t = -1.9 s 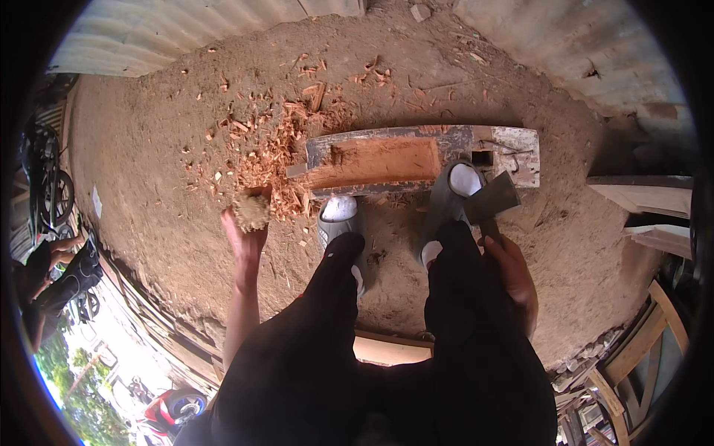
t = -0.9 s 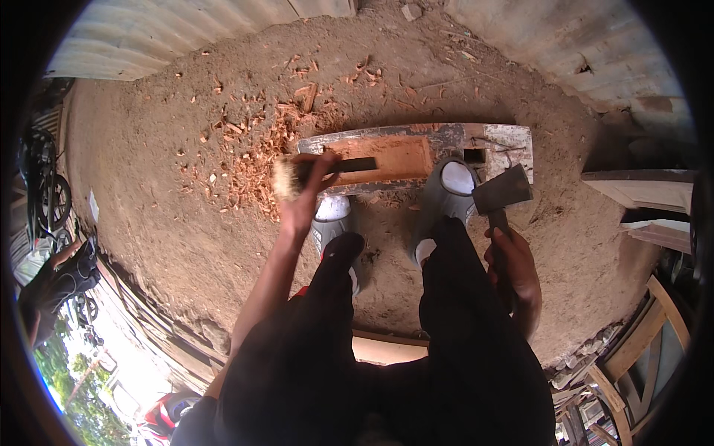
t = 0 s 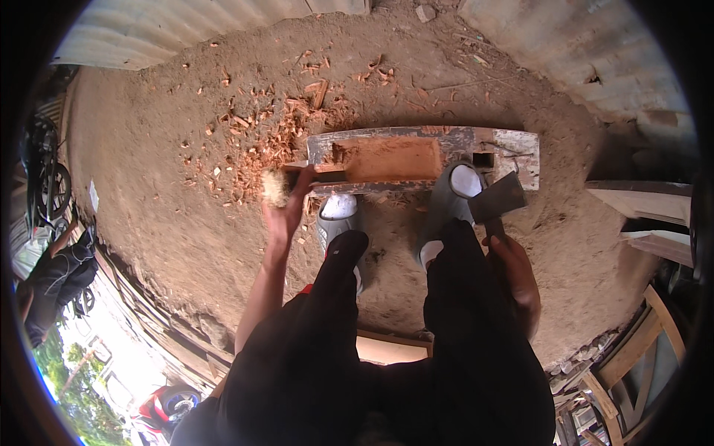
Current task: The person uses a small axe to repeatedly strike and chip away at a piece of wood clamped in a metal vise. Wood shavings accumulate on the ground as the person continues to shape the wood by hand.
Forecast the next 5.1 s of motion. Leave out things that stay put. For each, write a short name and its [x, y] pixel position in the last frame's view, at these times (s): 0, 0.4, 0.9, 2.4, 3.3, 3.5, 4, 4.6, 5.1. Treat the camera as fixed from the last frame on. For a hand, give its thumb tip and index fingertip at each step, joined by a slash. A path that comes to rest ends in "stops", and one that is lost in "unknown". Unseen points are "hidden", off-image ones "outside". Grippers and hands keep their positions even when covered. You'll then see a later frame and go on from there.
small axe with dark handle: [493, 222] [501, 216] [543, 229] [543, 186] [540, 194] [536, 188] [521, 185] [520, 189] [528, 195]
chisel with frayed wooden handle: [301, 180] [305, 181] [456, 162] [453, 150] [452, 154] [452, 154] [450, 146] [449, 147] [448, 152]
left hand: [304, 176]/[293, 169] [326, 170]/[317, 165] [474, 183]/[488, 167] [475, 164]/[476, 144] [473, 166]/[471, 152] [470, 168]/[474, 150] [472, 155]/[471, 139] [469, 157]/[474, 139] [465, 162]/[472, 147]
right hand: [495, 237]/[487, 242] [499, 233]/[493, 238] [526, 229]/[523, 231] [527, 182]/[520, 200] [522, 187]/[515, 207] [526, 182]/[521, 203] [516, 180]/[511, 201] [515, 183]/[512, 204] [518, 187]/[509, 209]

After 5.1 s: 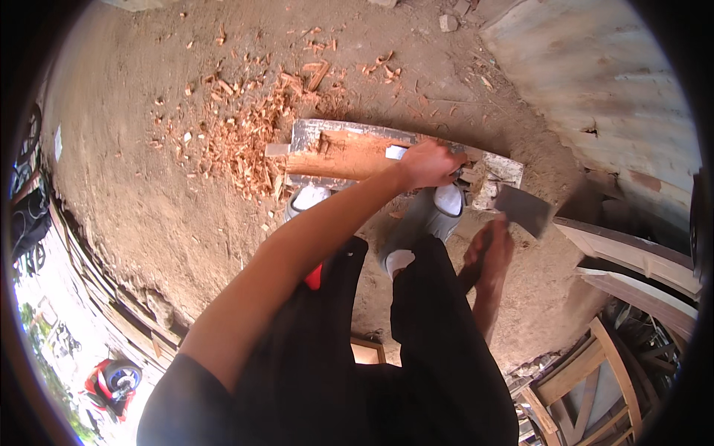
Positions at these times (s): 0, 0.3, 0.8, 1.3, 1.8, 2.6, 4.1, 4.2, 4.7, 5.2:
small axe with dark handle: [505, 223] [502, 220] [506, 213] [491, 213] [490, 215] [512, 223] [505, 231] [492, 225] [509, 224] [466, 220]
chisel with frayed wooden handle: [433, 164] [429, 165] [424, 163] [422, 163] [428, 163] [426, 165] [434, 163] [433, 162] [432, 160] [418, 154]
left hand: [447, 178]/[458, 164] [445, 179]/[455, 163] [440, 176]/[450, 159] [440, 176]/[451, 161] [442, 177]/[454, 163] [441, 176]/[454, 161] [459, 187]/[459, 169] [459, 186]/[459, 167] [455, 178]/[453, 161] [445, 172]/[440, 156]
right hand: [498, 214]/[484, 232] [500, 212]/[486, 230] [494, 207]/[482, 226] [496, 210]/[481, 229] [492, 209]/[477, 228] [505, 212]/[485, 227] [502, 222]/[481, 239] [495, 220]/[478, 237] [495, 212]/[482, 229] [458, 218]/[456, 235]

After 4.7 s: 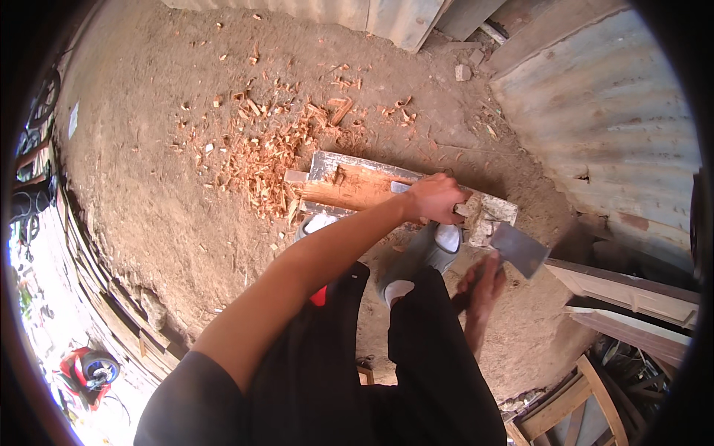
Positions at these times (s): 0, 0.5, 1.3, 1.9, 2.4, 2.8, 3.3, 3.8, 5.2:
small axe with dark handle: [501, 261] [462, 256] [499, 260] [492, 250] [497, 250] [486, 247] [501, 242] [486, 242] [499, 246]
chisel with frayed wooden handle: [435, 200] [423, 193] [436, 204] [432, 201] [431, 201] [425, 203] stops
left hand: [455, 217]/[454, 202] [447, 211]/[443, 196] [456, 224]/[452, 210] [453, 217]/[449, 206] [449, 217]/[445, 206] stops
right hand: [489, 250]/[476, 265] [455, 254]/[452, 269] [509, 258]/[488, 269] [491, 244]/[478, 262] [494, 243]/[480, 261] [489, 241]/[476, 258] [493, 238]/[480, 255] [487, 238]/[477, 257] [505, 245]/[492, 246]

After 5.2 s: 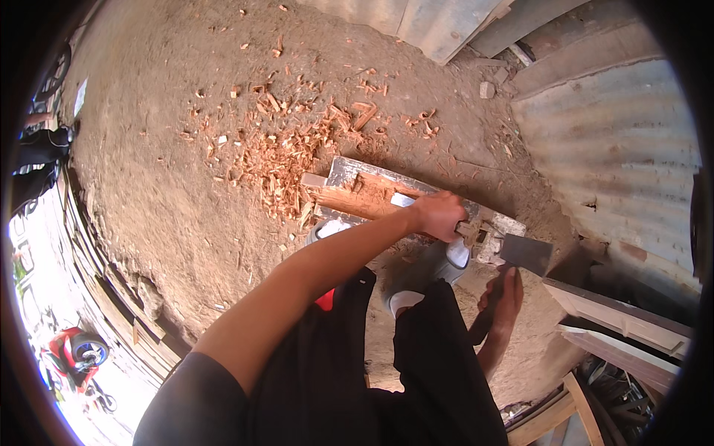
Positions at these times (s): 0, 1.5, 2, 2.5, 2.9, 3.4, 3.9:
small axe with dark handle: [509, 269] [495, 260] [504, 263] [492, 264] [503, 263] [482, 264] [513, 277]
chisel with frayed wooden handle: [437, 216] [436, 215] [435, 217] [429, 217] [429, 216] [422, 217] [436, 222]
left hand: [456, 236]/[456, 223] [460, 230]/[452, 218] [453, 233]/[447, 221] [451, 231]/[444, 220] [448, 231]/[443, 220] [443, 235]/[439, 223] [451, 237]/[447, 226]
right hand: [515, 268]/[501, 268] [500, 259]/[487, 262] [501, 261]/[487, 262] [497, 266]/[485, 270] [503, 263]/[488, 266] [490, 263]/[477, 264] [521, 277]/[502, 272]

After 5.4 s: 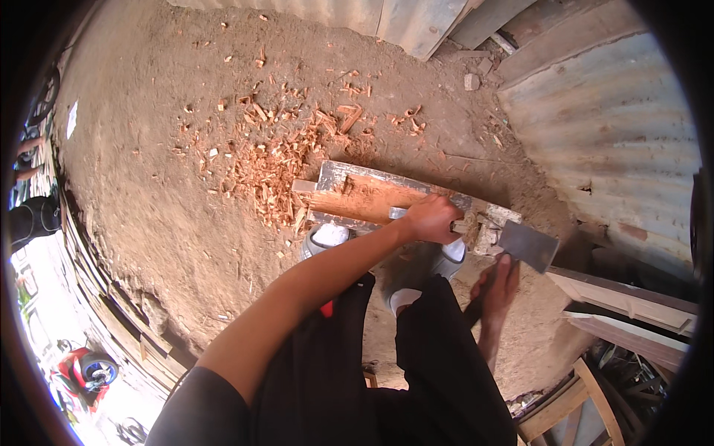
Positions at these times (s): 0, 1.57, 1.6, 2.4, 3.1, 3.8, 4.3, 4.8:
small axe with dark handle: [509, 259] [507, 265] [504, 266] [486, 262] [503, 263] [508, 280] [508, 280] [524, 268]
chisel with frayed wooden handle: [433, 221] [430, 224] [430, 224] [427, 221] [423, 216] [460, 231] [456, 238] [460, 230]
left hand: [452, 234]/[446, 223] [450, 239]/[447, 227] [450, 239]/[447, 227] [447, 235]/[443, 224] [445, 231]/[438, 219] [473, 248]/[474, 237] [472, 250]/[471, 241] [477, 238]/[474, 231]
right hand: [499, 256]/[488, 260] [497, 263]/[485, 267] [494, 263]/[482, 267] [488, 258]/[478, 261] [510, 265]/[492, 262] [515, 282]/[497, 279] [515, 282]/[499, 278] [509, 264]/[506, 261]

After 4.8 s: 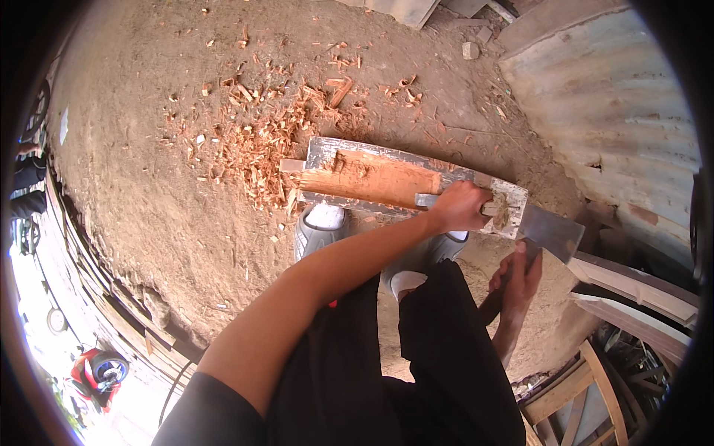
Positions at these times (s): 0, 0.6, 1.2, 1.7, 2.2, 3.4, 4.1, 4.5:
small axe with dark handle: [532, 248] [535, 238] [524, 232] [544, 238] [517, 236] [517, 242] [498, 242] [497, 243]
chisel with frayed wooden handle: [462, 206] [460, 201] [457, 203] [456, 204] [450, 206] [441, 204] [433, 203] [430, 202]
left hand: [480, 215]/[477, 207] [480, 210]/[477, 202] [479, 213]/[476, 204] [478, 213]/[477, 204] [475, 219]/[471, 208] [461, 219]/[459, 206] [454, 217]/[452, 204] [452, 215]/[450, 204]
right hand: [516, 244]/[512, 240] [529, 239]/[522, 236] [523, 232]/[514, 233] [535, 231]/[526, 234] [516, 238]/[507, 240] [502, 242]/[495, 243] [495, 243]/[487, 245] [492, 244]/[486, 245]

